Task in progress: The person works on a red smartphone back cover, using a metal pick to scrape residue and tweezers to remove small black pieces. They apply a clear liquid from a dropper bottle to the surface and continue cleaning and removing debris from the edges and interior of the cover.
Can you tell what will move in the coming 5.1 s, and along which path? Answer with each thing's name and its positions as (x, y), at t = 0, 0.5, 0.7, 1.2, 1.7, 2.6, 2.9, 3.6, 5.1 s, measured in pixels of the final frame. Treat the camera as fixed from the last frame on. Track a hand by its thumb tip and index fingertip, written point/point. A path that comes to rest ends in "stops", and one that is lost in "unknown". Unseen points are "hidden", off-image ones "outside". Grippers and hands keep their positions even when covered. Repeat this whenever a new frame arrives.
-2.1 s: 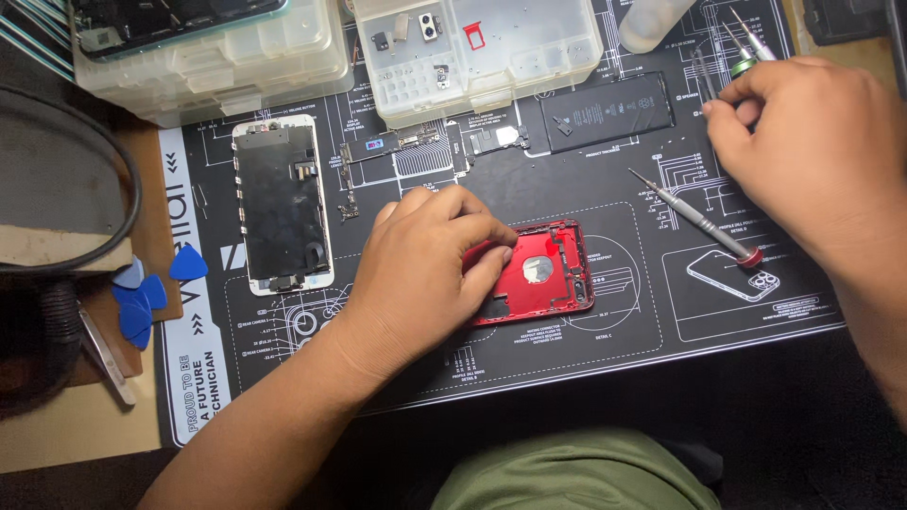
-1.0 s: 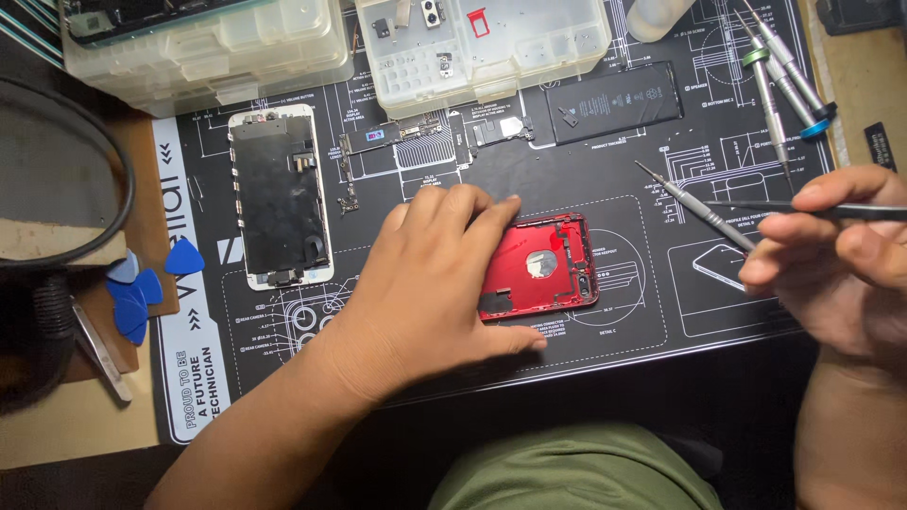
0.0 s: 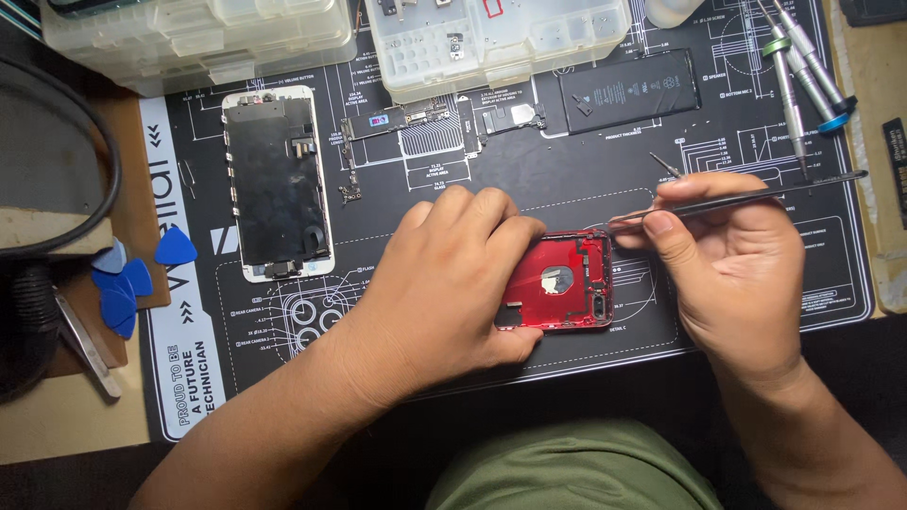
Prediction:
black metal pick tool: (734, 200) (719, 211) (705, 219) (688, 223) (698, 198) (701, 199) (696, 200) (688, 213) (678, 209)
left hand: (536, 330)/(531, 235) (538, 334)/(523, 242) (536, 333)/(519, 242) (533, 334)/(521, 241) (535, 329)/(523, 240) (539, 330)/(531, 240) (531, 344)/(544, 243) (542, 305)/(531, 250) (542, 260)/(545, 240)
right hand: (649, 214)/(668, 196) (630, 223)/(659, 210) (622, 230)/(643, 221) (606, 234)/(625, 220) (616, 225)/(637, 203) (619, 228)/(638, 206) (617, 227)/(637, 207) (605, 237)/(627, 217) (603, 238)/(615, 223)

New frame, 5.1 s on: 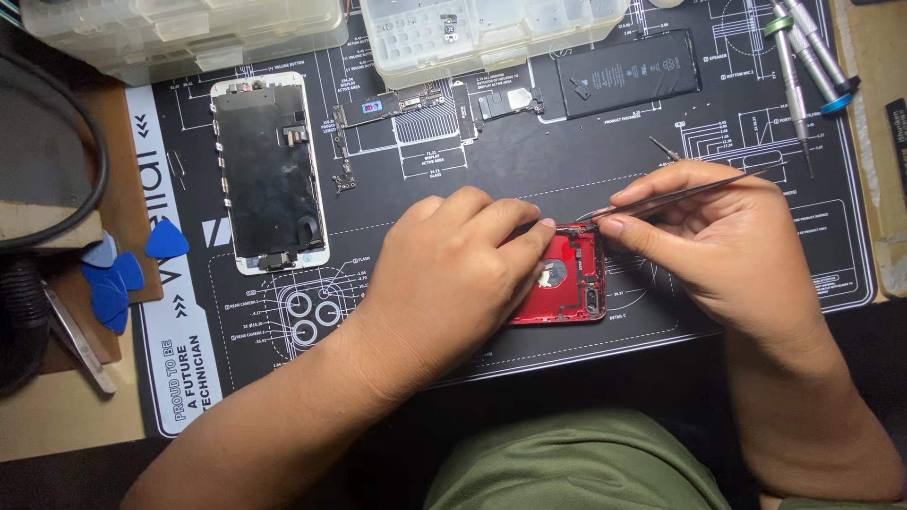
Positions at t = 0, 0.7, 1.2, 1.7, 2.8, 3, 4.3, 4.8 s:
black metal pick tool: (680, 193) (678, 194) (682, 194) (680, 193) (682, 191) (680, 190) (802, 269) (837, 179)
left hand: (541, 247)/(544, 226) (534, 239)/(540, 230) (538, 244)/(547, 237) (546, 242)/(551, 232) (554, 246)/(547, 241) stops
right hand: (603, 224)/(615, 208) (601, 227)/(612, 209) (603, 228)/(613, 207) (603, 228)/(616, 207) (603, 227)/(615, 208) (605, 227)/(617, 206) (755, 305)/(717, 238) (841, 194)/(818, 168)

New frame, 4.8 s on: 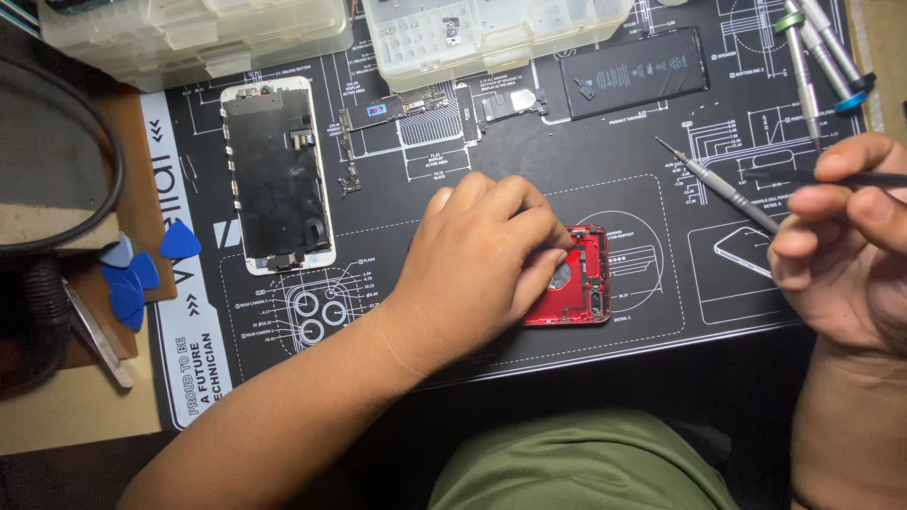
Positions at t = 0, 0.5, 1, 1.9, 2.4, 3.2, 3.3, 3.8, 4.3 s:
black metal pick tool: (850, 180) (700, 157) (675, 166) (659, 161) (651, 161) (649, 159) stops
right hand: (854, 195)/(831, 169) (692, 145)/(673, 165) (654, 163)/(645, 177) (634, 167)/(629, 182) (628, 164)/(621, 183) stops

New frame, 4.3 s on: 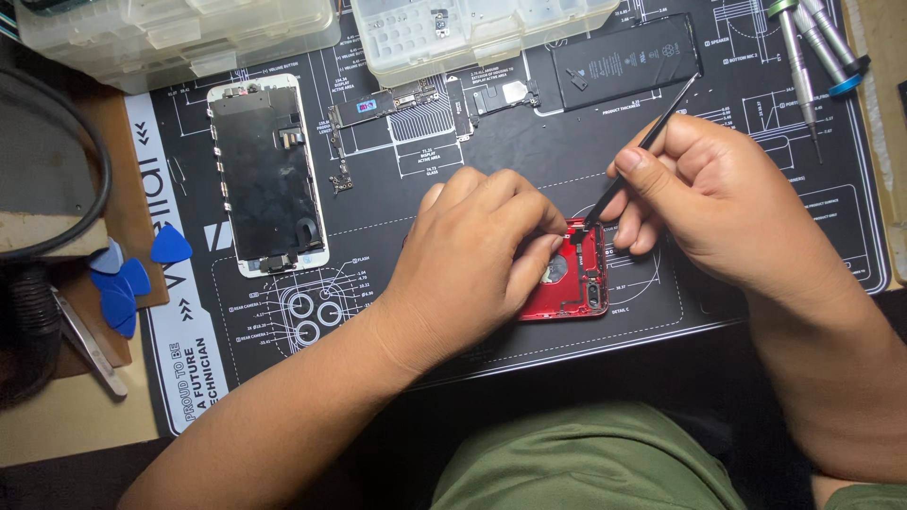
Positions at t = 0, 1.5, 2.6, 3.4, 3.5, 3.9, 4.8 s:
red smartphone back cover: (551, 280) (553, 282) (554, 282) (550, 282) (550, 281) (546, 280) (603, 295)
black metal pick tool: (639, 153) (640, 155) (641, 156) (637, 156) (636, 156) (637, 158) (722, 179)
left hand: (554, 241)/(550, 236) (554, 239)/(572, 212) (558, 246)/(557, 241) (564, 240)/(569, 222) (563, 240)/(572, 221) (557, 232)/(567, 225) (627, 241)/(635, 228)
right hand: (619, 155)/(612, 177) (624, 153)/(612, 176) (626, 155)/(614, 176) (616, 164)/(617, 182) (615, 165)/(614, 180) (616, 166)/(617, 181) (702, 189)/(695, 191)

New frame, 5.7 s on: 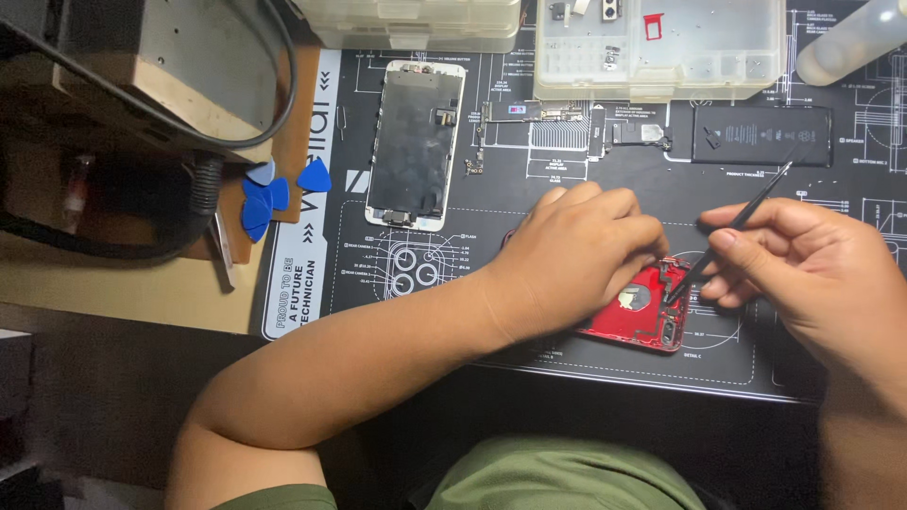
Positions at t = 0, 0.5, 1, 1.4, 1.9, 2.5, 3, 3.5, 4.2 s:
red smartphone back cover: (625, 307) (625, 306) (621, 305) (623, 304) (624, 305) (623, 306) (624, 296) (632, 281) (644, 288)
black metal pick tool: (727, 234) (729, 229) (727, 231) (725, 231) (718, 234) (728, 229) (808, 223) outside (791, 269)
silver screwdriver with red cap: hidden hidden hidden hidden hidden hidden (783, 204) (857, 232) outside
left hand: (651, 260)/(653, 254) (648, 256)/(656, 252) (640, 256)/(657, 256) (642, 255)/(656, 257) (643, 255)/(656, 257) (639, 257)/(654, 256) (610, 345)/(648, 235) (644, 326)/(630, 213) (690, 342)/(628, 206)
right hand: (718, 239)/(704, 221) (712, 238)/(721, 242) (709, 238)/(708, 237) (710, 242)/(700, 227) (708, 246)/(699, 236) (714, 237)/(704, 227) (802, 216)/(791, 219) (872, 267)/(827, 293) (709, 280)/(766, 289)

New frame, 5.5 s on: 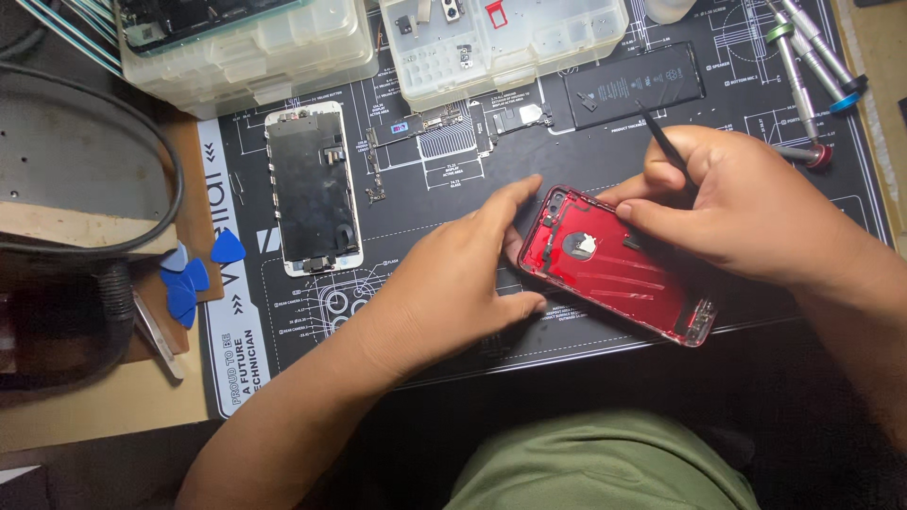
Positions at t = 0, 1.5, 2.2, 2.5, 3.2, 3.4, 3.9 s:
black metal pick tool: (672, 156) (756, 163) (699, 221) stops
left hand: (538, 311)/(536, 182) (526, 253)/(512, 245) (544, 253)/(552, 252) stops
right hand: (621, 204)/(676, 194) (739, 154)/(712, 166) (642, 243)/(651, 222) (640, 239)/(646, 219) stops

